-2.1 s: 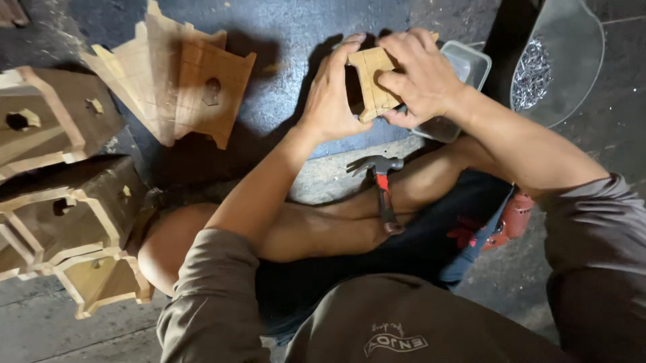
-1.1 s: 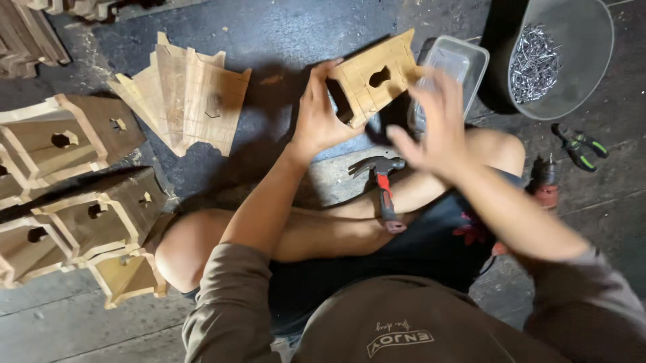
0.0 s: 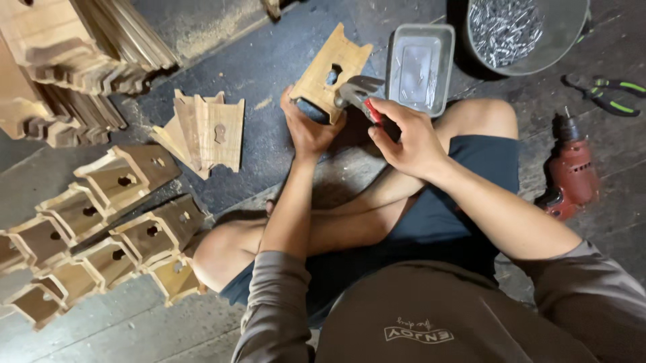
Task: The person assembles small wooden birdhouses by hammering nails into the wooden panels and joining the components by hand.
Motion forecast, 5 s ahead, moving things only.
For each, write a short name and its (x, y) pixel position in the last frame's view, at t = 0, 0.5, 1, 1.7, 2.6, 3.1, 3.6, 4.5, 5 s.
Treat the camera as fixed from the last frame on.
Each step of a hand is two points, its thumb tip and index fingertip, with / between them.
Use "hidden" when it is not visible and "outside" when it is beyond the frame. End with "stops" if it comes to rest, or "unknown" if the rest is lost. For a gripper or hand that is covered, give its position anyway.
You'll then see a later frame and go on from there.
wooden birdhouse: (332, 75) (330, 74) (336, 77) (333, 80) (332, 79) (331, 76) (323, 105) (330, 134) (329, 119)
red and black claw hammer: (373, 111) (380, 108) (377, 118) (388, 111) (364, 132) (371, 154) (355, 200) (360, 218) (360, 218)
left hand: (344, 115)/(290, 85) (346, 116)/(293, 88) (348, 118)/(302, 90) (349, 116)/(308, 93) (348, 117)/(297, 91) (345, 114)/(296, 87) (329, 87)/(280, 87) (321, 135)/(273, 91) (339, 145)/(326, 101)
right hand: (370, 127)/(367, 103) (375, 129)/(375, 110) (377, 131)/(374, 112) (389, 126)/(394, 107) (374, 131)/(371, 110) (378, 140)/(377, 126) (374, 187)/(364, 172) (399, 94)/(398, 82) (407, 76)/(404, 68)

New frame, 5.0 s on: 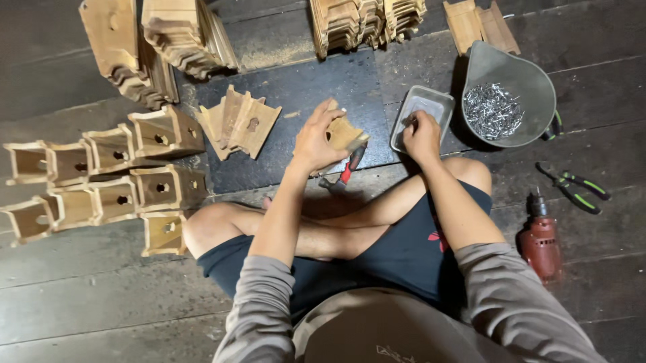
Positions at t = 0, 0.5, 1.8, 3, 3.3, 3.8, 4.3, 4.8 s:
wooden birdhouse: (342, 131) (323, 117) (324, 114) (339, 118) (338, 123) (338, 126) (340, 123) (343, 123)
red and black claw hammer: (347, 171) (330, 176) (352, 139) (360, 193) stops
left hand: (345, 155)/(344, 116) (321, 150)/(311, 108) (329, 143)/(313, 111) (333, 147)/(317, 123) (333, 150)/(320, 128) (332, 150)/(320, 129) (330, 153)/(312, 126) (337, 154)/(317, 121)
right hand: (412, 125)/(411, 118) (350, 176)/(342, 170) (368, 152)/(368, 133) (400, 137)/(400, 134) (401, 141)/(400, 137) (410, 126)/(410, 116) (419, 121)/(417, 118) (347, 143)/(348, 142)

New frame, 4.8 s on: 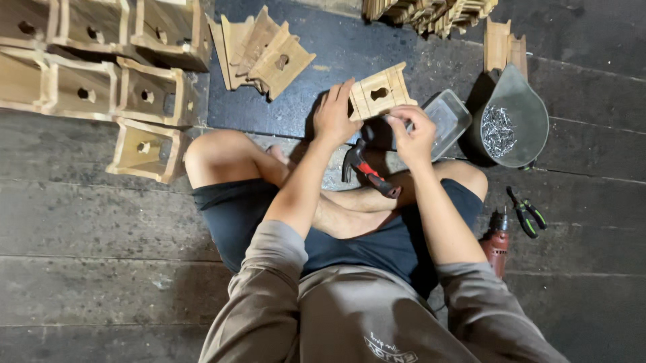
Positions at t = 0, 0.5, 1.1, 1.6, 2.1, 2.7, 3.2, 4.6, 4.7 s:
red and black claw hammer: (366, 170) (366, 170) (366, 170) (366, 170) (366, 170) (406, 141) (401, 120) (391, 132) (387, 131)
left hand: (360, 124)/(352, 82) (361, 124)/(354, 82) (357, 122)/(353, 82) (350, 117)/(353, 81) (362, 123)/(354, 77) (357, 120)/(364, 84) (352, 121)/(364, 92) stops
right hand: (388, 114)/(390, 113) (380, 106)/(381, 108) (378, 114)/(371, 94) (376, 114)/(361, 103) (382, 129)/(394, 104) (409, 152)/(403, 135) (406, 132)/(400, 120) (395, 141)/(393, 127) (394, 143)/(392, 128)

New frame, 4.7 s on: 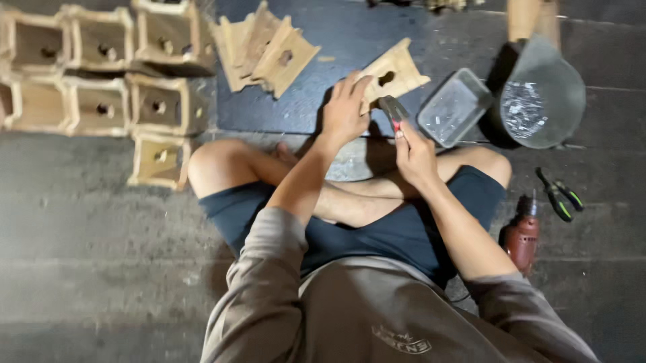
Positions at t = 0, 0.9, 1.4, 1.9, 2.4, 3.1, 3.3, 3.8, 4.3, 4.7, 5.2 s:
wooden birdhouse: (390, 77) (381, 57) (380, 77) (378, 80) (386, 89) stops
red and black claw hammer: (397, 126) (388, 159) stops
left hand: (367, 117)/(370, 85) (361, 92)/(338, 58) (363, 110)/(362, 76) (363, 121)/(349, 76) (360, 123)/(357, 82) stops
right hand: (403, 139)/(401, 123) (440, 123)/(450, 112) (437, 115)/(437, 106) (436, 115)/(435, 110) (438, 123)/(440, 113) (439, 106)/(435, 98) (408, 101)/(405, 97) (398, 109)/(396, 91) (437, 91)/(429, 82) (449, 109)/(451, 105) (435, 129)/(435, 122)

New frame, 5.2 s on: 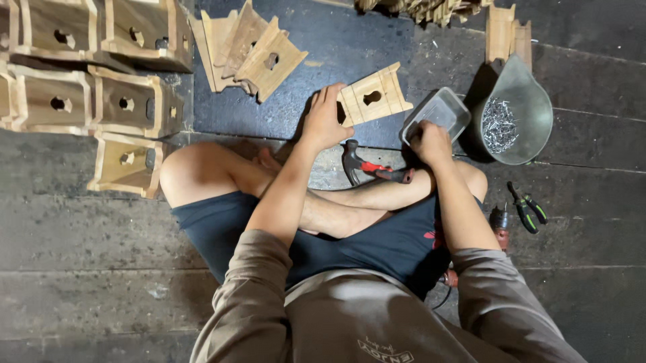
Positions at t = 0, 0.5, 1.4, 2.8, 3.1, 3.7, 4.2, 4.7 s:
right hand: (416, 138)/(417, 131) (432, 118)/(432, 110) (383, 111)/(386, 104) (381, 115)/(379, 113) (376, 117)/(376, 113) (393, 111)/(383, 106) (396, 111)/(406, 99) (387, 115)/(383, 100)

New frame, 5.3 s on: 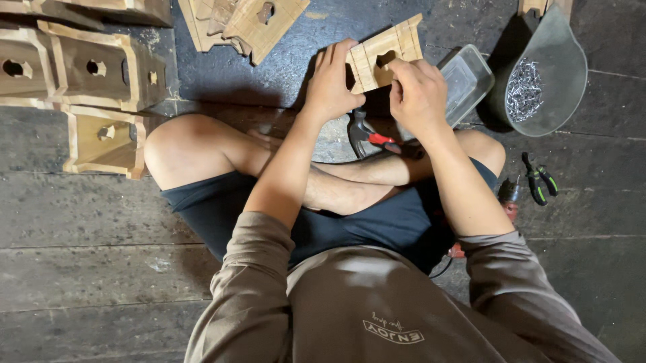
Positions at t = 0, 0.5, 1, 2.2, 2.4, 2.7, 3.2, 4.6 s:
wooden birdhouse: (385, 56) (386, 55) (399, 54) (395, 50) stops
red and black claw hammer: (378, 140) (378, 140) (384, 135) (419, 113) (437, 105) (450, 109) (445, 107) (442, 110)
left hand: (359, 96)/(356, 46) (359, 97)/(356, 43) (387, 87)/(387, 70) (396, 82)/(389, 83) (389, 81)/(394, 61) (383, 90)/(383, 74) (383, 90)/(383, 68) (377, 92)/(382, 70)
right hand: (401, 80)/(391, 66) (402, 82)/(389, 69) (387, 148)/(396, 135) (416, 129)/(421, 104) (420, 133)/(447, 97) (438, 138)/(466, 101) (432, 140)/(447, 112) (432, 135)/(447, 109)

